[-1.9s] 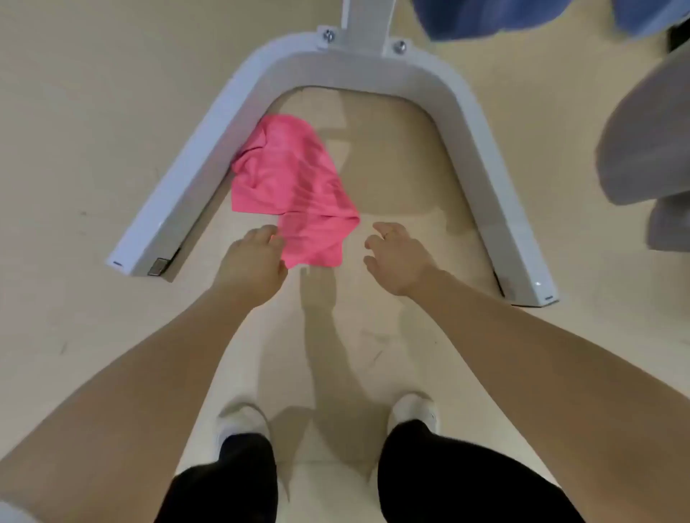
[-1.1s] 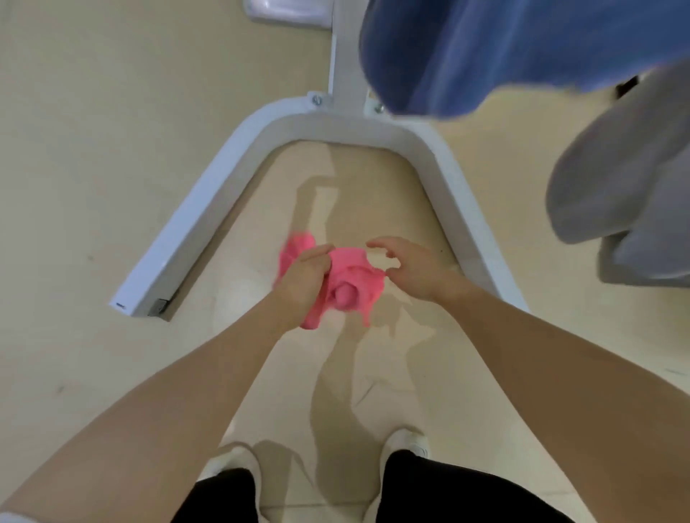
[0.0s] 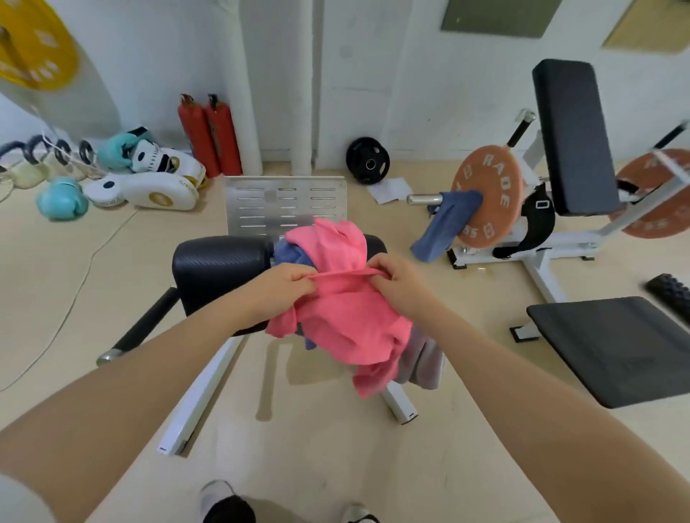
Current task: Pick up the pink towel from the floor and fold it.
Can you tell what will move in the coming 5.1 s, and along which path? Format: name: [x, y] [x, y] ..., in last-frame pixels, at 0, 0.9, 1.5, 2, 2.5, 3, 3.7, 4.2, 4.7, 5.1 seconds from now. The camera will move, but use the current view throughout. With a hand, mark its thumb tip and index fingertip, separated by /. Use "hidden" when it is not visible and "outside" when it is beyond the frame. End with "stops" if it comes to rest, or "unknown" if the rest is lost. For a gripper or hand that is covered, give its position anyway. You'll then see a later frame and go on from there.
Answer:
pink towel: [350, 324] [147, 245] [63, 205] [48, 224] outside outside [78, 85] [108, 82] [118, 57] [106, 59]
left hand: [316, 282]/[323, 302] [152, 199]/[150, 164] outside outside/[18, 144] outside outside [28, 32]/[24, 41] outside/[80, 7] outside outside
right hand: [376, 280]/[366, 278] [100, 172]/[111, 183] [70, 172]/[72, 169] outside outside outside [69, 38]/[61, 37] [144, 27]/[140, 18] [143, 39]/[134, 34] [120, 27]/[122, 37]

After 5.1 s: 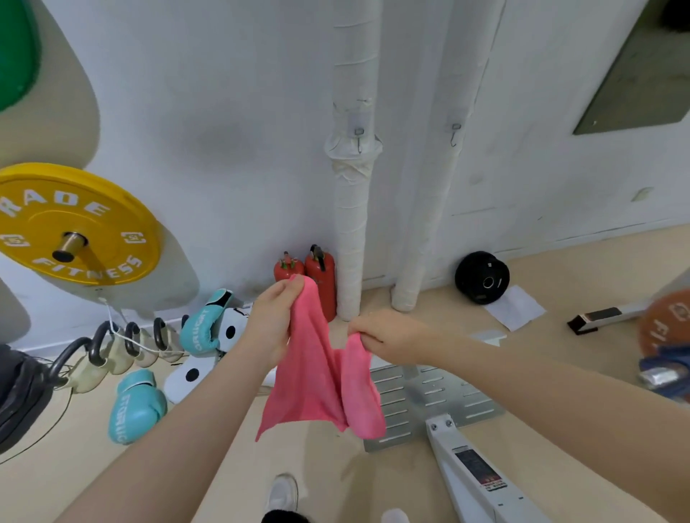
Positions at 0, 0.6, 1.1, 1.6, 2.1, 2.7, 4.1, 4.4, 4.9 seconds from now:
pink towel: [321, 372] [295, 281] [249, 261] [238, 251] [253, 277] [314, 236] [406, 244] [437, 243] [434, 244]
left hand: [303, 275]/[313, 281] [287, 235]/[294, 227] [248, 198]/[262, 205] [245, 201]/[251, 203] [264, 213]/[262, 205] [288, 185]/[290, 177] [368, 214]/[376, 211] [395, 224]/[400, 220] [371, 191]/[382, 214]
right hand: [362, 333]/[357, 341] [276, 230]/[298, 241] [249, 206]/[273, 218] [244, 203]/[248, 202] [271, 242]/[281, 251] [329, 221]/[328, 222] [454, 208]/[457, 218] [483, 189]/[490, 185] [497, 196]/[501, 187]

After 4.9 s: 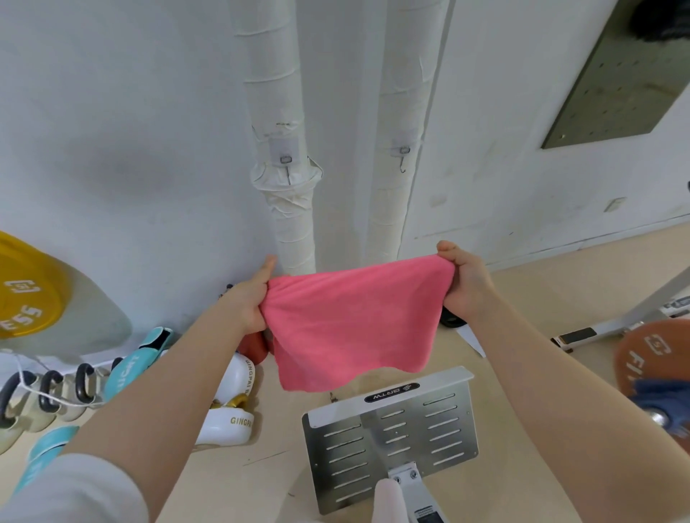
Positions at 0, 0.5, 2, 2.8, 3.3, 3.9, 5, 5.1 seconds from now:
pink towel: [356, 321] [361, 325] [342, 313] [349, 322] [314, 285] [325, 336] [186, 327] [175, 321]
left hand: [275, 251]/[294, 277] [289, 285]/[297, 283] [330, 242]/[349, 237] [355, 252]/[366, 234] [296, 231]/[306, 224] [282, 288]/[294, 286] [166, 292]/[169, 277] [151, 288]/[157, 278]
right hand: [435, 257]/[438, 249] [448, 265]/[442, 258] [325, 245]/[343, 250] [346, 222]/[363, 236] [353, 290]/[374, 288] [348, 280]/[346, 277] [256, 281]/[245, 287] [234, 295]/[236, 295]

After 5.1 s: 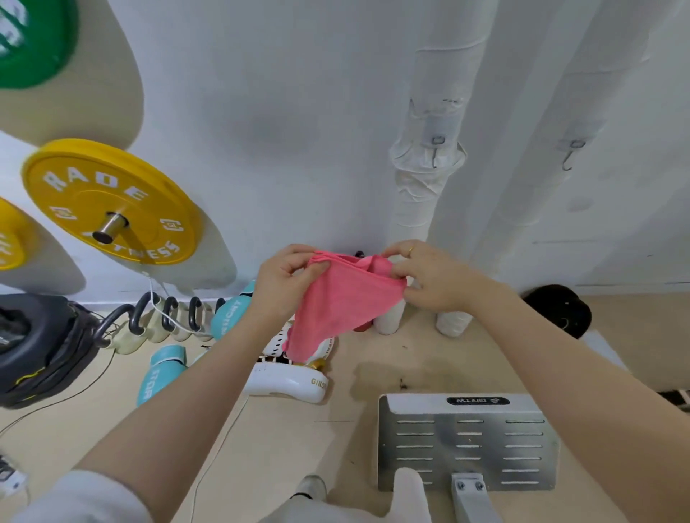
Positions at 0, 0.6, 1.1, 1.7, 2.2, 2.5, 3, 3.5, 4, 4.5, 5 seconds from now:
pink towel: [340, 299] [281, 292] [283, 277] [340, 286] [375, 269] [423, 279] [408, 283] [459, 271] [452, 256] [487, 231] [460, 231]
left hand: [324, 263]/[332, 254] [273, 236]/[279, 225] [261, 237]/[256, 232] [306, 238]/[318, 239] [315, 195]/[370, 216] [418, 280]/[418, 274] [401, 239]/[410, 242] [447, 248]/[439, 253] [427, 210]/[414, 213] [475, 236]/[464, 201] [430, 231]/[401, 189]
right hand: [398, 285]/[394, 284] [318, 278]/[314, 284] [307, 252]/[336, 255] [371, 245]/[378, 228] [407, 203]/[395, 197] [438, 190]/[431, 192] [441, 263]/[424, 245] [489, 231]/[482, 225] [501, 210]/[503, 211] [526, 194]/[527, 169] [477, 208]/[462, 168]

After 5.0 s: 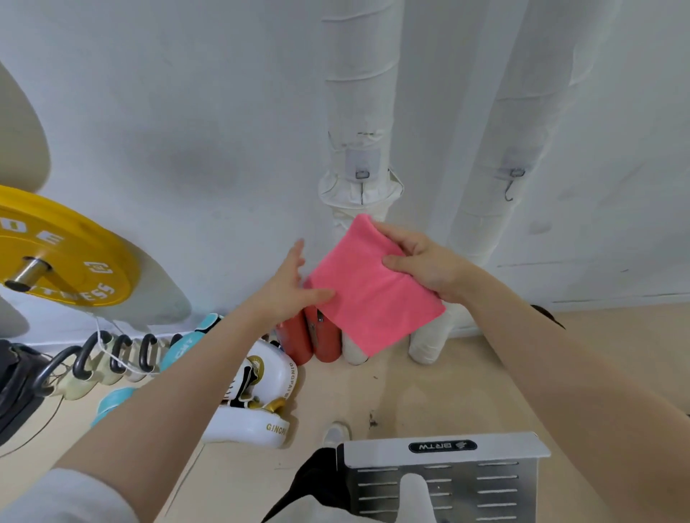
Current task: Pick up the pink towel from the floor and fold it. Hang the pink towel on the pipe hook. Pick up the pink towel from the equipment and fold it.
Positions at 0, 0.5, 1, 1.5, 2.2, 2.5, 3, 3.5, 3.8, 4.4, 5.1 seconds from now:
pink towel: [372, 286] [349, 244] [355, 237] [367, 244] [362, 238] stops
left hand: [333, 290]/[306, 238] [350, 206]/[356, 189] [350, 207]/[348, 209] [356, 207]/[356, 219] [327, 314]/[326, 303] [336, 434]/[349, 426] outside unknown
right hand: [383, 263]/[363, 218] [345, 206]/[332, 202] [365, 204]/[358, 202] [370, 203]/[376, 203] [392, 313]/[382, 316] [396, 444]/[394, 447] outside unknown

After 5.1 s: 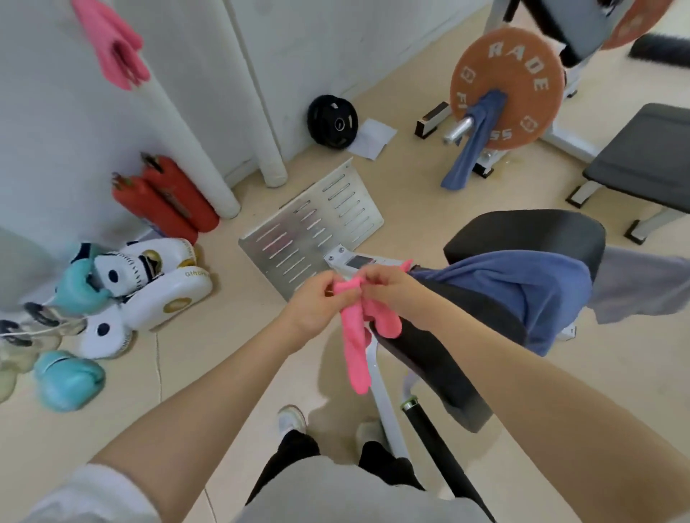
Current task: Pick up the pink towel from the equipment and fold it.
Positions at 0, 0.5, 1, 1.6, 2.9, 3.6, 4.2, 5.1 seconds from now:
pink towel: [361, 324] [233, 344] [200, 288] [199, 289] [221, 156] [233, 181] [207, 172] [221, 149]
left hand: [358, 293]/[349, 296] [137, 275]/[151, 269] [67, 283]/[88, 263] [142, 233]/[151, 195] [125, 58]/[139, 58] [172, 105]/[179, 102] [135, 72]/[136, 68] [161, 70]/[158, 71]
right hand: [360, 291]/[354, 292] [213, 309]/[221, 305] [125, 287]/[137, 284] [139, 216]/[129, 221] [189, 85]/[203, 77] [204, 100]/[207, 90] [179, 85]/[163, 66] [203, 84]/[181, 83]

